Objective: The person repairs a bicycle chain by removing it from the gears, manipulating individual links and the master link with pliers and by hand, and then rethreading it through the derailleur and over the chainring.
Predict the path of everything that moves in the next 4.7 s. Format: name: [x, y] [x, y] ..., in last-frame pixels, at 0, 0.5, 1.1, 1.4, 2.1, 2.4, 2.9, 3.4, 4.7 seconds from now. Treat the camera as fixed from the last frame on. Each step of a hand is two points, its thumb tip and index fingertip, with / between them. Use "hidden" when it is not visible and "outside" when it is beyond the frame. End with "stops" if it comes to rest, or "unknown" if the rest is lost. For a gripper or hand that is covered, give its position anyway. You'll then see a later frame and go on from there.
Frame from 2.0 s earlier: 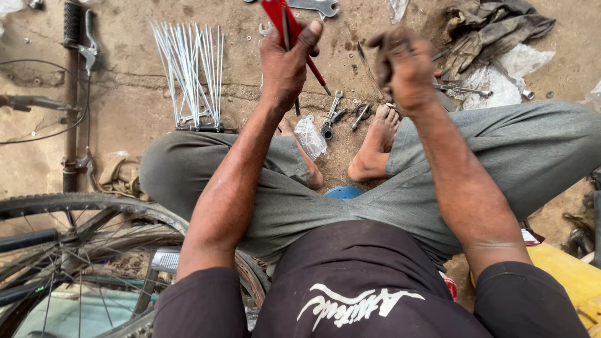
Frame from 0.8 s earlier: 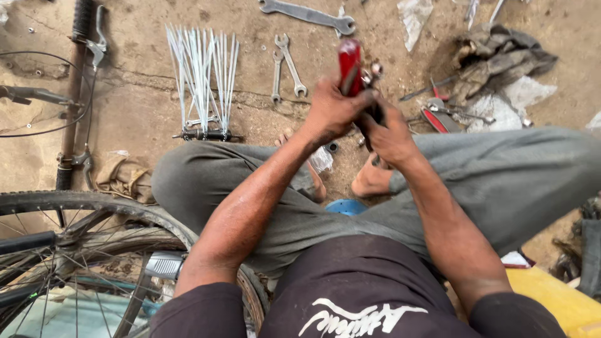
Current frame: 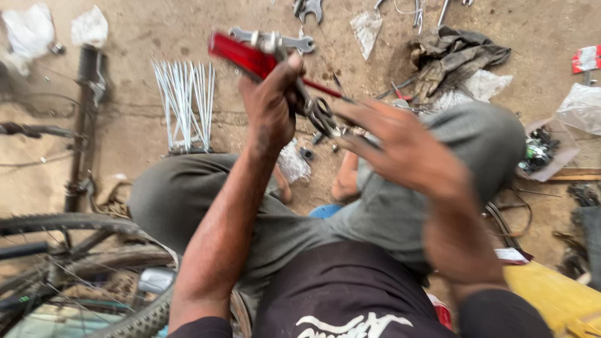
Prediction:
red-handled screwdriver: [268, 68] [314, 141] [295, 117] [289, 111] [338, 125] [338, 129] [328, 136] [324, 139] [325, 132]
bunch of metal ring spanners: [310, 101] [335, 159] [325, 133] [317, 135] [335, 187] [333, 190] [324, 191] [322, 194] [329, 192]
metal pliers: [418, 13] [418, 13] [412, 30] outside [326, 159] [299, 171] [303, 156] [299, 158] [308, 143]
left hand: [295, 67]/[288, 74] [341, 138]/[326, 133] [316, 105]/[305, 101] [312, 101]/[298, 100] [360, 142]/[356, 131] [361, 144]/[354, 137] [349, 146]/[340, 136] [345, 152]/[337, 138] [348, 143]/[338, 135]
right hand: [344, 144]/[340, 107] [422, 33]/[427, 17] [408, 27]/[435, 1] [411, 16]/[415, 9] [341, 104]/[347, 105] [330, 121]/[335, 114] [325, 122]/[327, 100] [322, 125]/[324, 101] [325, 120]/[325, 99]

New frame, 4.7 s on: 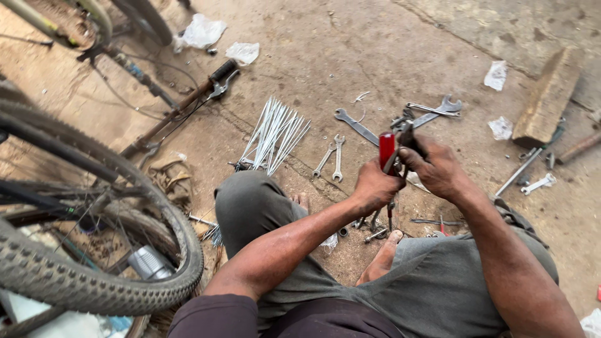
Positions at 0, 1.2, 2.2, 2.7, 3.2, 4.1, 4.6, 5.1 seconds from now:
red-handled screwdriver: [388, 167] [388, 170] [378, 170] [380, 173] [374, 185] [408, 202] stops
bunch of metal ring spanners: [377, 207] [381, 217] [368, 212] [362, 214] [352, 213] [393, 197] stops
metal pliers: [402, 146] [412, 149] [405, 156] [408, 157] [395, 173] stops
left hand: [403, 182]/[396, 175] [397, 173]/[394, 175] [370, 190]/[366, 187] [371, 193]/[373, 184] [365, 199]/[360, 192] [375, 185]/[367, 175] [361, 202]/[363, 199] [361, 199]/[363, 198]
right hand: [401, 153]/[402, 143] [374, 161]/[380, 134] [363, 174]/[384, 167] [367, 180]/[391, 174] [376, 182]/[391, 181] [486, 83]/[478, 86] [451, 100]/[446, 103] [451, 98]/[447, 98]

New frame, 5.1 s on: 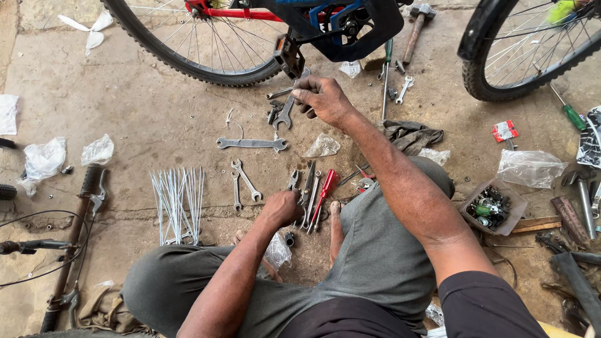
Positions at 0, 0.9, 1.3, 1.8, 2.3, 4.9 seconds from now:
metal pliers: [291, 186] [278, 177] stops
red bicycle with black chain guard: [329, 11] [329, 11] [329, 11] [305, 12] [282, 12] hidden
left hand: [294, 207]/[296, 204] [297, 184]/[297, 173] [215, 45]/[217, 53] unknown
right hand: [296, 92]/[296, 91] [323, 45]/[317, 47] [329, 41]/[322, 43] [269, 109]/[274, 103] [322, 57]/[327, 58] unknown

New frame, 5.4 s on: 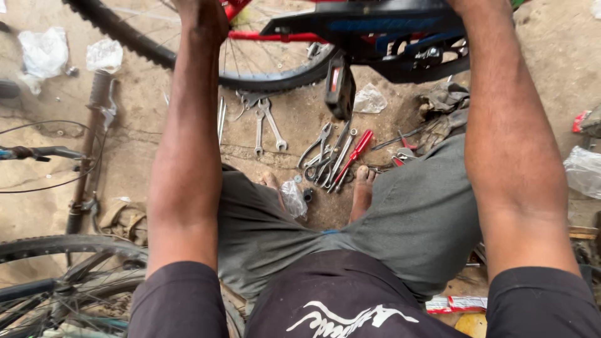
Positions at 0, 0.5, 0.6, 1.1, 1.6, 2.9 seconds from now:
red bicycle with black chain guard: hidden [375, 35] [374, 34] [382, 28] [387, 35] [382, 45]

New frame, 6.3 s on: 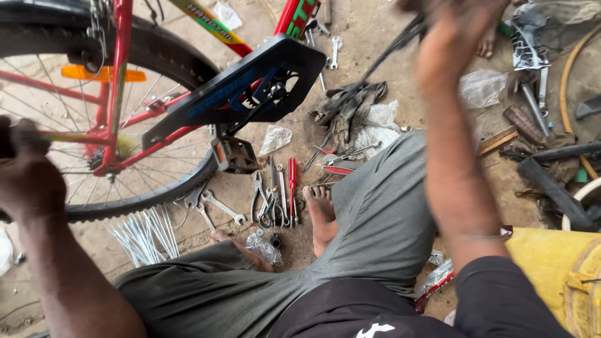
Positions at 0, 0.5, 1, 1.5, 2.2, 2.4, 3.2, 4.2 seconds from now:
dark bicycle chain: [390, 52] [319, 106] [290, 119] [302, 135] [260, 137] [225, 149] [200, 178] [219, 178]
left hand: [25, 134]/[36, 137] [176, 170]/[156, 158] [266, 190]/[256, 166] [282, 190]/[279, 175] [215, 164]/[207, 151] [176, 167]/[179, 156] [165, 164]/[176, 158] [208, 150]/[198, 165]
right hand: [433, 7]/outside [307, 98]/[299, 93] [286, 113]/[273, 114] [310, 120]/[288, 114] [327, 84]/[311, 104] [305, 109]/[303, 126] [287, 162]/[289, 149] [241, 211]/[232, 203]

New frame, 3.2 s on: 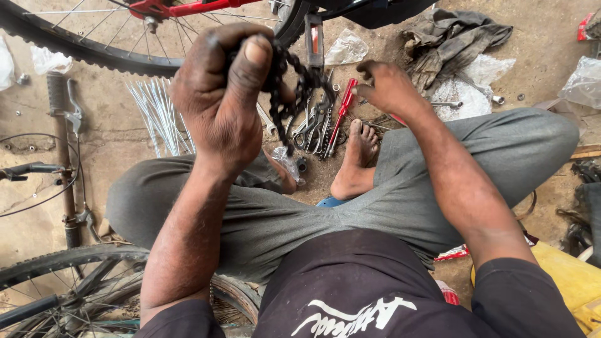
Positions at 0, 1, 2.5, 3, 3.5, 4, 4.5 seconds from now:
dark bicycle chain: [293, 89] [287, 91] [328, 113] [277, 101] [309, 94] [338, 100] [351, 90]
left hand: [256, 53]/[267, 47] [293, 49]/[271, 66] [317, 91]/[329, 69] [200, 78]/[206, 59] [240, 94]/[248, 75] [325, 118]/[322, 93] [324, 107]/[321, 105]
right hand: [353, 94]/[359, 77] [299, 138]/[287, 126] [361, 126]/[346, 114] [328, 123]/[331, 113] [363, 90]/[363, 82] [346, 117]/[343, 103] [380, 95]/[383, 76]

